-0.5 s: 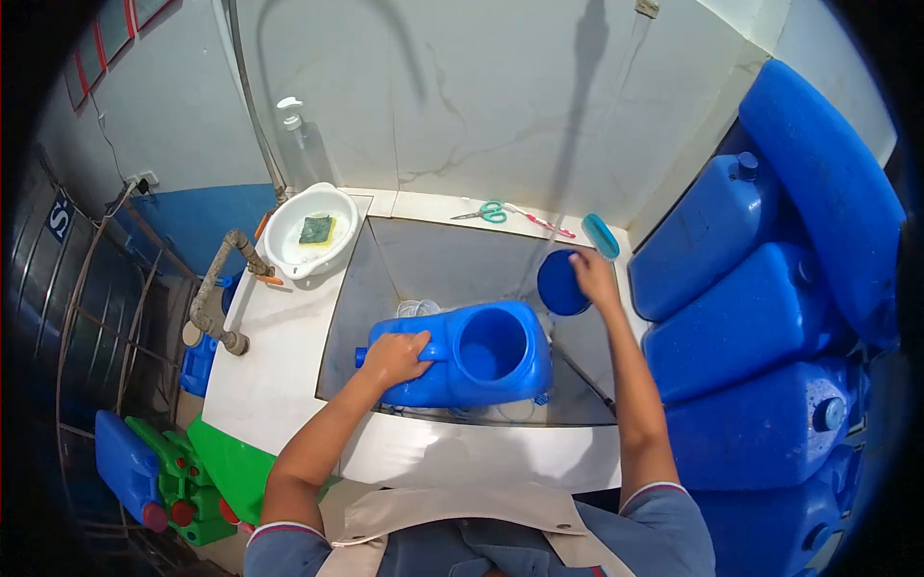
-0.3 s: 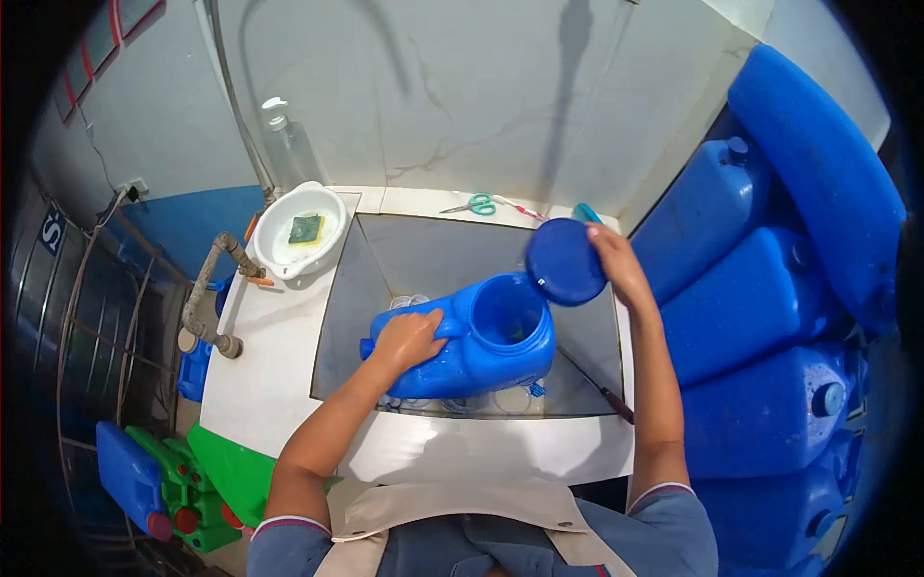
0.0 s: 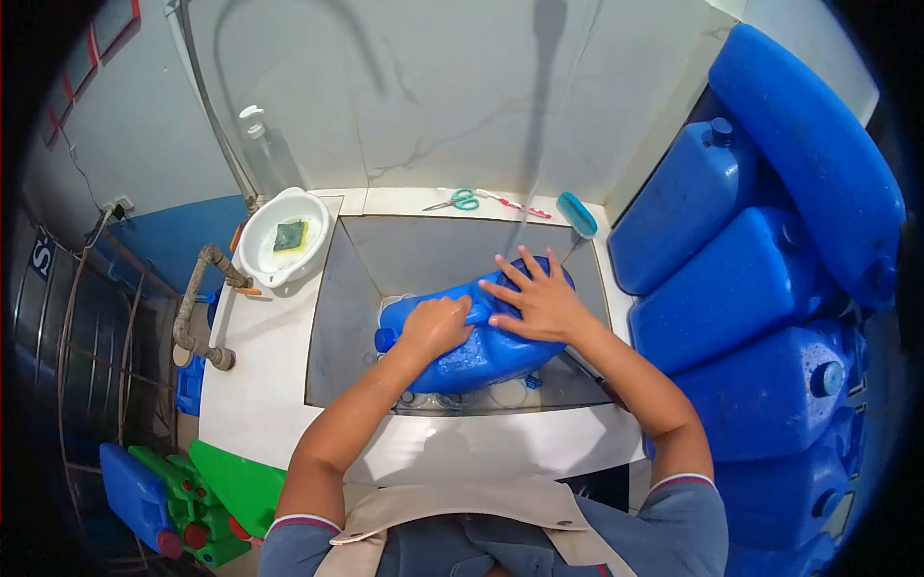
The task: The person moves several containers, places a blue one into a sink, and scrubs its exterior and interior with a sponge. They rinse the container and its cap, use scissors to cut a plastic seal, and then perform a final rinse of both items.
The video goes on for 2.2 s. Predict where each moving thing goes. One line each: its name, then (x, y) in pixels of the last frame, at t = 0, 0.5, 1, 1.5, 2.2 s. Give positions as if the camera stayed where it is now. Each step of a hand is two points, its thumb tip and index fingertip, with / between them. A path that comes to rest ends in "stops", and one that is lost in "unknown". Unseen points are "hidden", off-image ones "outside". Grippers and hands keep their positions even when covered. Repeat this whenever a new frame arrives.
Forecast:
blue plastic water container: (469, 340) (460, 328) (478, 307) (497, 307) (464, 310)
round dark blue cap: (537, 284) (493, 256) (500, 222) (555, 250) (465, 227)
left hand: (470, 328)/(460, 313) (449, 310)/(437, 303) (478, 260)/(462, 254) (515, 256)/(496, 253) (438, 259)/(427, 278)
right hand: (507, 302)/(504, 269) (515, 273)/(539, 288) (521, 193)/(512, 203) (530, 188)/(523, 196) (528, 183)/(519, 195)

